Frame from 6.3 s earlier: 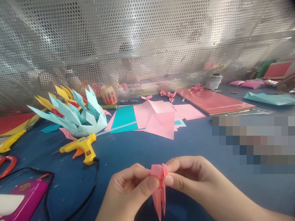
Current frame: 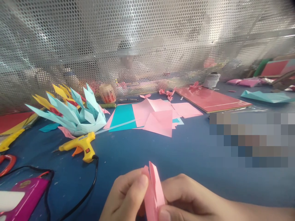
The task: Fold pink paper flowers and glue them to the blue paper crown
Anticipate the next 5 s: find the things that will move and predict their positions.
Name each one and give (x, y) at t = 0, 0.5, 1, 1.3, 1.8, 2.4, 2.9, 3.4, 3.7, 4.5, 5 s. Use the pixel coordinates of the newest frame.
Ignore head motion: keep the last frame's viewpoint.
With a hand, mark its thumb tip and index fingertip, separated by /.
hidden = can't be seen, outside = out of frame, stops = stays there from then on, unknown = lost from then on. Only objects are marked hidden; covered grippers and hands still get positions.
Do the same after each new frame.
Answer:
folded pink paper flower: (154, 193) (155, 188) (152, 161) (152, 155) (157, 149) (159, 177) (161, 183) (160, 189) (161, 189) (156, 184) (158, 185)
right hand: (157, 214)/outside (160, 188)/(160, 211) (155, 167)/(156, 175) (156, 157)/(158, 169) (162, 148)/(164, 155) (162, 168)/(169, 155) (163, 174)/(168, 170) (166, 186)/(174, 185) (165, 179)/(165, 187) (162, 177)/(159, 179) (163, 174)/(158, 182)

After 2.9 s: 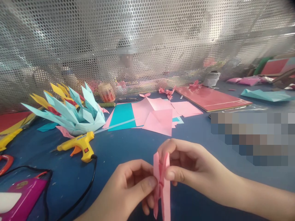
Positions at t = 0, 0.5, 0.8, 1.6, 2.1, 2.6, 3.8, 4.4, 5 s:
folded pink paper flower: (161, 183) (160, 189) (161, 190) (156, 184) (158, 185) (157, 183) (156, 170) (155, 175) (154, 178)
left hand: (165, 174)/(164, 184) (164, 180)/(162, 192) (164, 183)/(160, 158) (158, 181)/(152, 157) (156, 185)/(151, 173) (156, 179)/(150, 180) (156, 164)/(143, 152) (153, 164)/(143, 146) (154, 171)/(143, 151)
right hand: (163, 174)/(168, 170) (166, 186)/(175, 185) (165, 179)/(166, 188) (162, 177)/(159, 179) (162, 174)/(158, 182) (163, 171)/(160, 180) (175, 182)/(165, 192) (165, 173)/(159, 178) (152, 176)/(152, 176)

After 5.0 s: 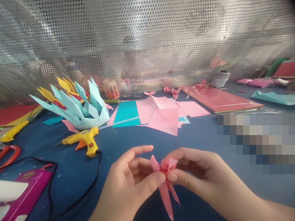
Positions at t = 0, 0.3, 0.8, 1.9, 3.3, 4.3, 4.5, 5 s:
folded pink paper flower: (165, 177) (161, 175) (163, 180) (159, 178) (155, 187) (159, 191) (160, 190) (160, 181)
left hand: (165, 170)/(153, 149) (163, 171)/(152, 147) (165, 178)/(154, 152) (163, 166)/(155, 151) (166, 172)/(148, 150) (164, 178)/(147, 149) (165, 181)/(147, 149) (164, 173)/(148, 147)
right hand: (163, 175)/(163, 175) (163, 177)/(158, 175) (163, 179)/(161, 182) (173, 177)/(170, 179) (178, 184)/(158, 186) (170, 182)/(160, 185) (171, 182)/(159, 185) (162, 174)/(164, 182)

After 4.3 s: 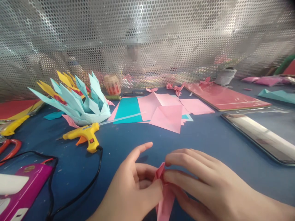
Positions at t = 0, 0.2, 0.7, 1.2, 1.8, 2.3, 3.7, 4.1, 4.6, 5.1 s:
folded pink paper flower: (164, 190) (164, 189) (165, 179) (166, 180) (158, 177) (165, 184) (158, 189) (161, 188) (161, 190) (158, 185)
left hand: (168, 177)/(150, 146) (170, 180)/(150, 146) (169, 171)/(151, 144) (166, 173)/(150, 143) (160, 169)/(151, 146) (168, 183)/(159, 153) (164, 178)/(161, 156) (165, 176)/(159, 153) (164, 183)/(157, 157) (165, 175)/(153, 149)
right hand: (176, 181)/(164, 184) (177, 181)/(164, 184) (167, 173)/(169, 180) (164, 172)/(165, 182) (161, 178)/(156, 175) (163, 201)/(168, 184) (158, 184)/(158, 187) (159, 179)/(163, 189) (158, 190)/(162, 193) (158, 176)/(163, 179)

